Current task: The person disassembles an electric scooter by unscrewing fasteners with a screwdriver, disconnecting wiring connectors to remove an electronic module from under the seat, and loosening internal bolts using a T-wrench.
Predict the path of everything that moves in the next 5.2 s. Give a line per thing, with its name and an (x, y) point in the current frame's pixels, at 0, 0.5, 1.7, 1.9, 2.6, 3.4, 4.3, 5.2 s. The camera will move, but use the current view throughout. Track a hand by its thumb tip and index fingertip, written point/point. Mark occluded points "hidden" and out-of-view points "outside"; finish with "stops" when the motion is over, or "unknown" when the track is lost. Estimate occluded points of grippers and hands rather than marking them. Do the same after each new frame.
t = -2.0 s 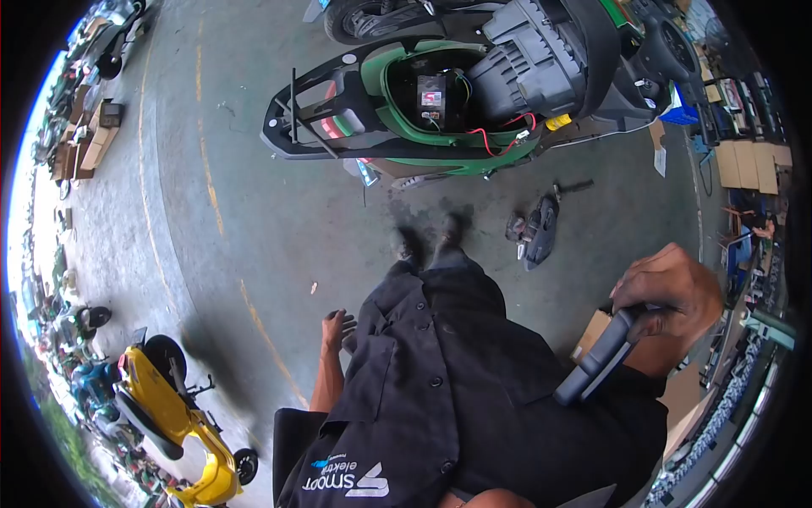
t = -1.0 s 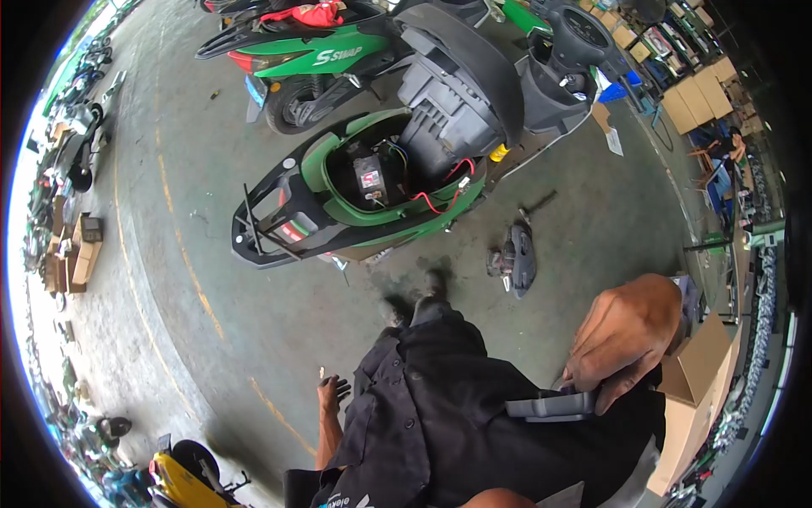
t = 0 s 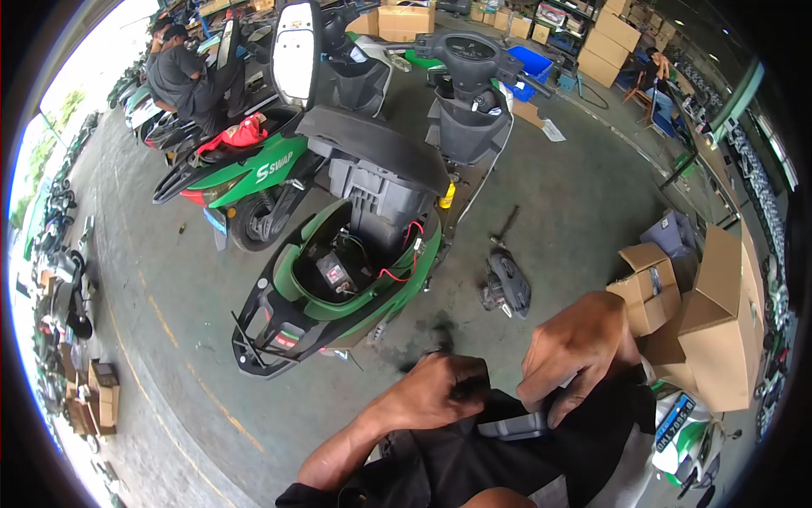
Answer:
dark grey smartphone: (514, 425) (489, 298) hidden hidden hidden hidden hidden hidden
left hand: (480, 402)/(478, 388) (391, 313)/(392, 318) (357, 295)/(337, 299) (357, 297)/(338, 301) (357, 296)/(338, 300) (357, 295)/(337, 296) (354, 296)/(338, 299) (351, 300)/(336, 297)
right hand: (557, 423)/(546, 403) (502, 337)/(494, 306) (523, 86)/(530, 73) (520, 88)/(529, 74) (520, 89)/(527, 77) (520, 91)/(527, 80) (523, 85)/(529, 69) (529, 93)/(526, 86)

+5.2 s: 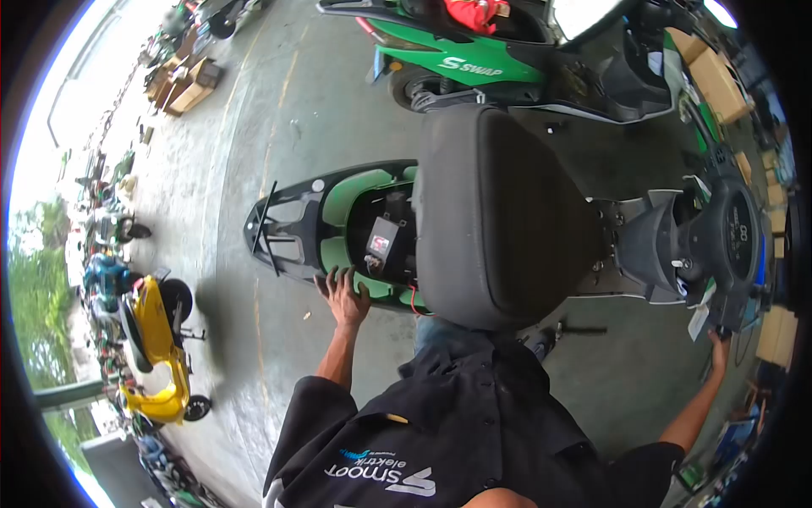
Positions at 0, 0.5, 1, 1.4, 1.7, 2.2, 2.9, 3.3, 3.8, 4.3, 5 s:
left hand: (360, 284)/(353, 268) (358, 283)/(352, 267) (358, 283)/(352, 267) (358, 283)/(352, 267) (358, 283)/(352, 267) (384, 259)/(358, 240) (418, 273)/(405, 239) (386, 287)/(372, 271) (387, 293)/(375, 268) (393, 304)/(386, 279) (386, 306)/(380, 287)
right hand: (711, 333)/(720, 320) (716, 328)/(724, 322) (716, 330)/(720, 323) (716, 330)/(721, 325) (715, 330)/(722, 324) (716, 328)/(721, 323) (714, 329)/(722, 324) (710, 332)/(724, 328) (712, 332)/(724, 332) (712, 331)/(723, 335) (585, 311)/(599, 311)

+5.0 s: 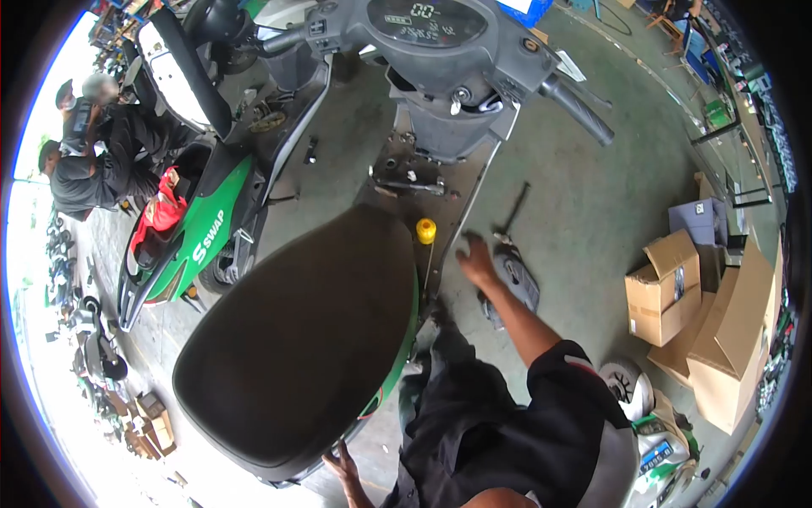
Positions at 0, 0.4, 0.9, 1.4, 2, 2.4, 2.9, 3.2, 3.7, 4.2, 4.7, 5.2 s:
long screwdriver with dark handle: (428, 273) (429, 269) (437, 289) (482, 281) (434, 398) (426, 417) (412, 422) (405, 425) (398, 425) (402, 423) (399, 423) (385, 430)
black electronic module with red and white label: hidden hidden hidden hidden (289, 420) (300, 406) stops
left hand: (342, 442)/(327, 436) (374, 479)/(363, 474) (386, 480)/(379, 477) (351, 457)/(344, 450) (280, 431)/(277, 422) (278, 406)/(278, 396) (277, 406)/(280, 400) (288, 400)/(286, 392) (285, 403)/(283, 395) stops
right hand: (455, 251)/(465, 232) (413, 274)/(418, 268) (432, 286)/(434, 282) (470, 286)/(467, 288) (428, 401)/(424, 391) (421, 420)/(417, 414) (405, 426)/(404, 418) (400, 428)/(399, 421) (393, 430)/(392, 424) (395, 428)/(394, 418) (394, 429)/(393, 421) (377, 438)/(379, 427)

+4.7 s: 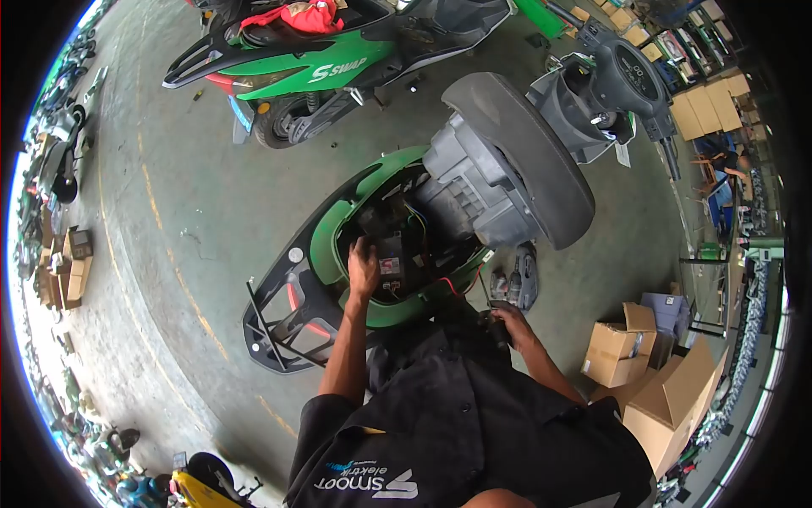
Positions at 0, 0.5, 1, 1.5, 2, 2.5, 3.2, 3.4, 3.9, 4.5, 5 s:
long screwdriver with dark handle: (491, 311) (487, 309) (462, 298) (449, 297) (437, 296) (436, 291) (435, 287) (438, 292) (439, 280) (430, 272) (427, 251)
left hand: (372, 246)/(373, 236) (371, 246)/(372, 237) (372, 244)/(370, 237) (373, 242)/(369, 238) (372, 242)/(367, 238) (367, 234)/(364, 235) (373, 237)/(370, 235) (377, 238)/(373, 238) (380, 230)/(378, 225) (387, 265)/(370, 242) (389, 263)/(372, 243)
right hand: (493, 311)/(487, 306) (488, 310)/(483, 304) (465, 315)/(463, 293) unknown

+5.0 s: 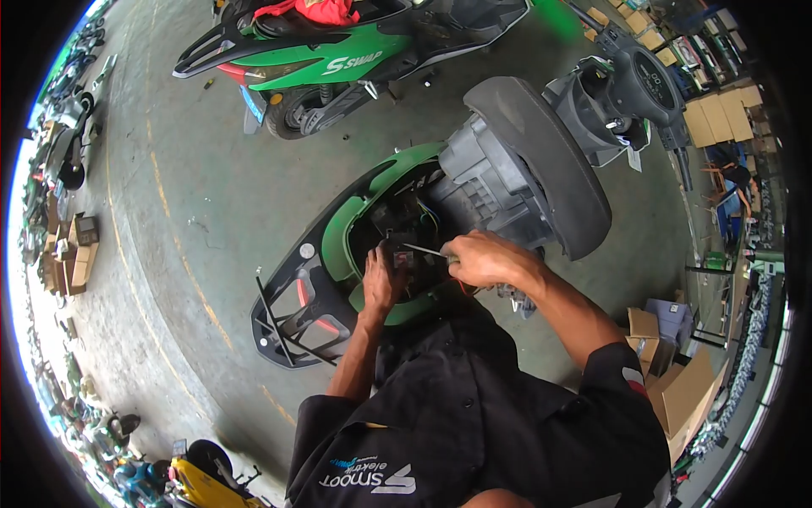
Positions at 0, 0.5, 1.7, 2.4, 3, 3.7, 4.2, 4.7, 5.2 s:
black electronic module with red and white label: (402, 254) (403, 254) hidden (416, 271) (420, 277) hidden hidden (403, 277) (406, 282)
left hand: (401, 262)/(385, 241) (402, 260)/(385, 240) (428, 247)/(428, 223) (411, 239)/(417, 217) (409, 259)/(418, 229) unknown
right hand: (460, 265)/(456, 257) (446, 259)/(454, 254) (409, 222)/(417, 195) (374, 221)/(384, 168) (363, 232)/(372, 180) (354, 243)/(362, 153) (347, 230)/(363, 166) (362, 218)/(376, 201) (370, 221)/(381, 208)

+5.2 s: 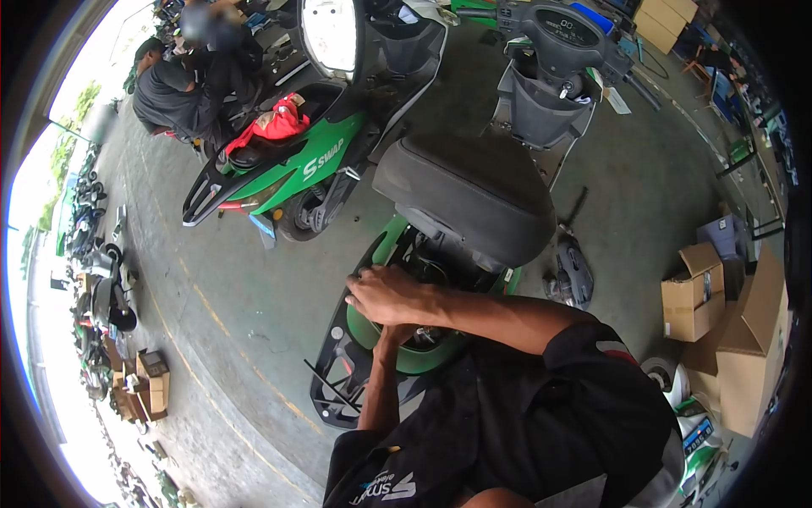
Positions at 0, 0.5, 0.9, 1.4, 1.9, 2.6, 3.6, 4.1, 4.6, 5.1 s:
long screwdriver with dark handle: hidden hidden (443, 322) (445, 325) (444, 316) (446, 304) (424, 298) (444, 319) (446, 329) (447, 328)
black electronic module with red and white label: (422, 331) (428, 320) (432, 311) (424, 307) (426, 319) (423, 310) (419, 304) (428, 312) stops
left hand: (427, 312)/(415, 283) (431, 323)/(410, 292) (429, 307)/(409, 288) (428, 304)/(404, 285) (424, 310)/(402, 292) (427, 302)/(398, 286) (427, 301)/(392, 286) (428, 302)/(397, 287) (429, 300)/(405, 289) (425, 301)/(407, 291)
right hand: (352, 300)/(360, 286) (429, 319)/(433, 311) (449, 328)/(443, 315) (466, 355)/(449, 323) (460, 341)/(450, 319) (459, 314)/(450, 306) (441, 317)/(441, 314) (462, 340)/(447, 315) (455, 343)/(450, 328) (456, 349)/(446, 330)

